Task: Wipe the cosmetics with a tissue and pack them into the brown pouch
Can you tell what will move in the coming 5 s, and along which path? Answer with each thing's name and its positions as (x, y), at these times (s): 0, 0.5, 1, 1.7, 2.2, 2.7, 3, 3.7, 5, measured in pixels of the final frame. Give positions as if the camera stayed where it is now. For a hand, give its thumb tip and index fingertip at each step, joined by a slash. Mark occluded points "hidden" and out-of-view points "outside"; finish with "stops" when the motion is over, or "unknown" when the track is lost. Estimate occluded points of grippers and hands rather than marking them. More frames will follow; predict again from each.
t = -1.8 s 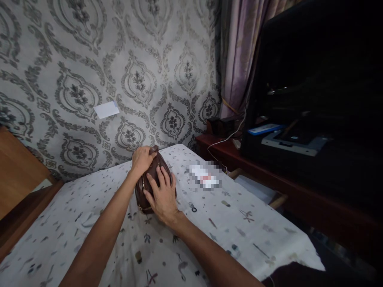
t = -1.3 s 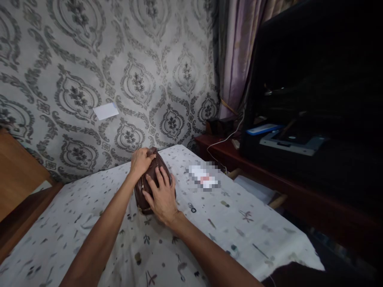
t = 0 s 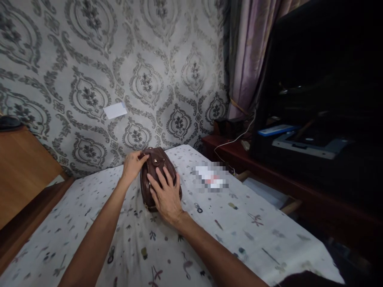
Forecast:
left hand: (148, 155)/(147, 159) (147, 161)/(148, 160) (146, 158)/(146, 161) (146, 157)/(143, 163) (147, 161)/(143, 167) (147, 162)/(142, 168) (146, 162)/(142, 168) (155, 162)/(156, 156) (163, 155)/(161, 157)
right hand: (153, 188)/(147, 175) (154, 190)/(148, 178) (156, 190)/(147, 176) (154, 190)/(148, 177) (154, 190)/(148, 177) (152, 188)/(149, 173) (150, 187)/(149, 173) (153, 189)/(156, 173) (154, 187)/(157, 173)

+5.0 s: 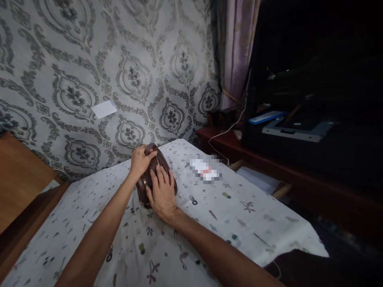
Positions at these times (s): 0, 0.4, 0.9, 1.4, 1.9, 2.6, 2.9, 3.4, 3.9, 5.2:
left hand: (155, 151)/(153, 154) (156, 154)/(155, 157) (158, 157)/(155, 163) (140, 162)/(141, 163) (138, 163)/(135, 169) (139, 168)/(143, 171) (139, 171)/(144, 172) (158, 161)/(159, 159) (155, 158)/(153, 158) (158, 173)/(161, 171)
right hand: (147, 184)/(150, 170) (147, 184)/(150, 170) (147, 184)/(148, 170) (148, 185)/(144, 173) (147, 186)/(142, 173) (147, 186)/(143, 174) (148, 186)/(143, 174) (150, 189)/(147, 176) (160, 195)/(153, 183) (158, 198)/(153, 184)

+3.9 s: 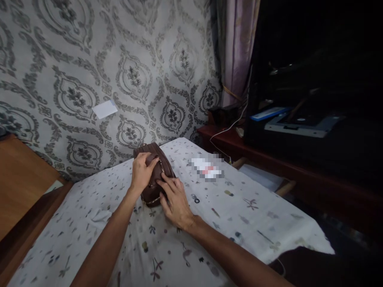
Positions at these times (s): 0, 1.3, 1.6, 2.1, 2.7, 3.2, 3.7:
left hand: (156, 157)/(155, 157) (159, 172)/(163, 170) (145, 171)/(145, 163) (139, 173)/(145, 170) (140, 176)/(147, 172) (140, 180)/(148, 173) (142, 185)/(150, 177)

